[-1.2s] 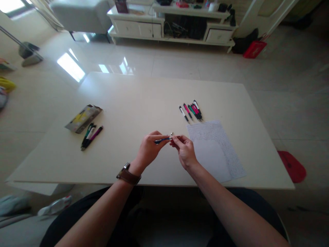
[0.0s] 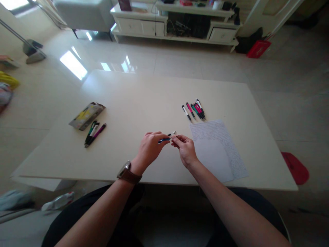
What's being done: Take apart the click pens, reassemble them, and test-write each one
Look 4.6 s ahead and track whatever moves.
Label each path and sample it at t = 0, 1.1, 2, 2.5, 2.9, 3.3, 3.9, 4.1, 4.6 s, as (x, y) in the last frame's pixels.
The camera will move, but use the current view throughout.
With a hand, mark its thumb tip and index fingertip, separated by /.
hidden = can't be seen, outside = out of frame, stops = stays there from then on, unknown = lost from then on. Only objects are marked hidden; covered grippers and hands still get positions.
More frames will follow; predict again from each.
blue click pen: (164, 140) (151, 134) (156, 134) (152, 132) (152, 130) (153, 129) (161, 136) stops
black pen grip section: hidden (167, 145) hidden hidden hidden (174, 139) (177, 135) stops
left hand: (170, 141)/(171, 139) (153, 135)/(156, 132) (157, 137)/(160, 130) (153, 134)/(155, 128) (151, 134)/(154, 124) (154, 131)/(158, 131) (161, 137)/(163, 140) stops
right hand: (172, 136)/(172, 138) (169, 145)/(166, 146) (161, 150)/(159, 143) (152, 164)/(145, 157) (162, 156)/(157, 156) (168, 138)/(167, 138) (170, 133)/(173, 131) stops

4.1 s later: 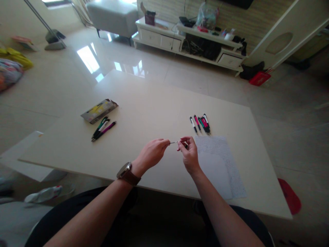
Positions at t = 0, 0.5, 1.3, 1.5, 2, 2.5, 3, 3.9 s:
black pen grip section: (186, 145) (186, 146) (184, 145) (184, 145) (183, 143) (180, 141) (172, 144) (173, 148)
right hand: (179, 142)/(182, 141) (179, 143)/(181, 141) (176, 147)/(179, 141) (176, 146)/(179, 140) (181, 144)/(183, 142) (178, 143)/(182, 139) (175, 144)/(173, 143) (176, 142)/(174, 145)

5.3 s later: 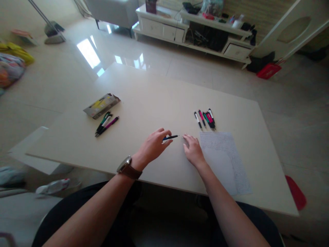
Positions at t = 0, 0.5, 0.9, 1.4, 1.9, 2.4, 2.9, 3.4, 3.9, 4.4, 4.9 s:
blue click pen: (169, 138) (172, 139) (176, 140) (179, 142) (181, 142) (178, 143) (180, 146) (180, 144) (179, 145) (179, 144) (201, 156)
black pen grip section: (174, 137) (177, 138) (180, 139) (184, 141) (186, 142) (184, 142) (184, 147) (184, 145) (185, 146) (186, 147) hidden
silver pen tip cone: hidden (184, 144) (182, 146) (190, 143) (194, 142) (187, 143) (189, 147) (188, 145) (189, 147) (191, 148) hidden
left hand: (171, 140)/(171, 138) (173, 140)/(172, 141) (177, 141)/(176, 142) (181, 142)/(181, 143) (183, 143)/(183, 144) (180, 143)/(180, 145) (181, 146)/(182, 149) (181, 146)/(182, 147) (181, 147)/(182, 148) (184, 147)/(179, 146) (193, 155)/(193, 146)
right hand: (185, 144)/(182, 136) (188, 144)/(183, 143) (184, 148)/(180, 147) (190, 145)/(189, 143) (195, 140)/(195, 139) (187, 144)/(188, 144) (189, 143)/(188, 154) (189, 144)/(187, 149) (189, 144)/(191, 155) (191, 146)/(187, 151) (209, 160)/(208, 160)

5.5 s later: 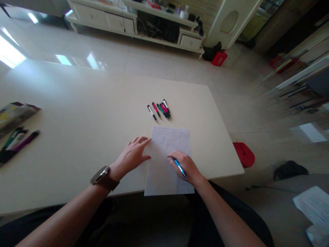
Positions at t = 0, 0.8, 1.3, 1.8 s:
blue click pen: (179, 166) (197, 158) (196, 158) (203, 145)
scribbled sheet of paper: (170, 161) (174, 167) (174, 167) (174, 161)
left hand: (150, 155)/(153, 141) (153, 162)/(157, 145) (153, 162)/(157, 145) (155, 157)/(158, 143)
right hand: (169, 160)/(166, 160) (183, 154)/(184, 156) (182, 155)/(184, 158) (195, 143)/(193, 146)

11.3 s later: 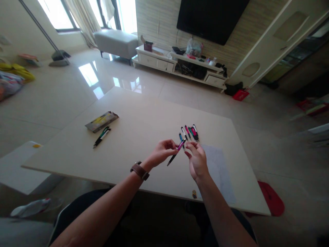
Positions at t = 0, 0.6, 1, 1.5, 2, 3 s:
purple click pen: (177, 151) (190, 157) (192, 157) (191, 158) (190, 159) (189, 159)
left hand: (180, 152)/(175, 151) (182, 148)/(184, 150) (184, 148)/(185, 150) (182, 150)/(185, 152) (180, 146)/(180, 148) (176, 145)/(176, 147)
right hand: (185, 144)/(187, 145) (184, 148)/(183, 149) (184, 148)/(184, 150) (183, 149)/(184, 152) (184, 148)/(182, 148) (183, 149)/(180, 148)

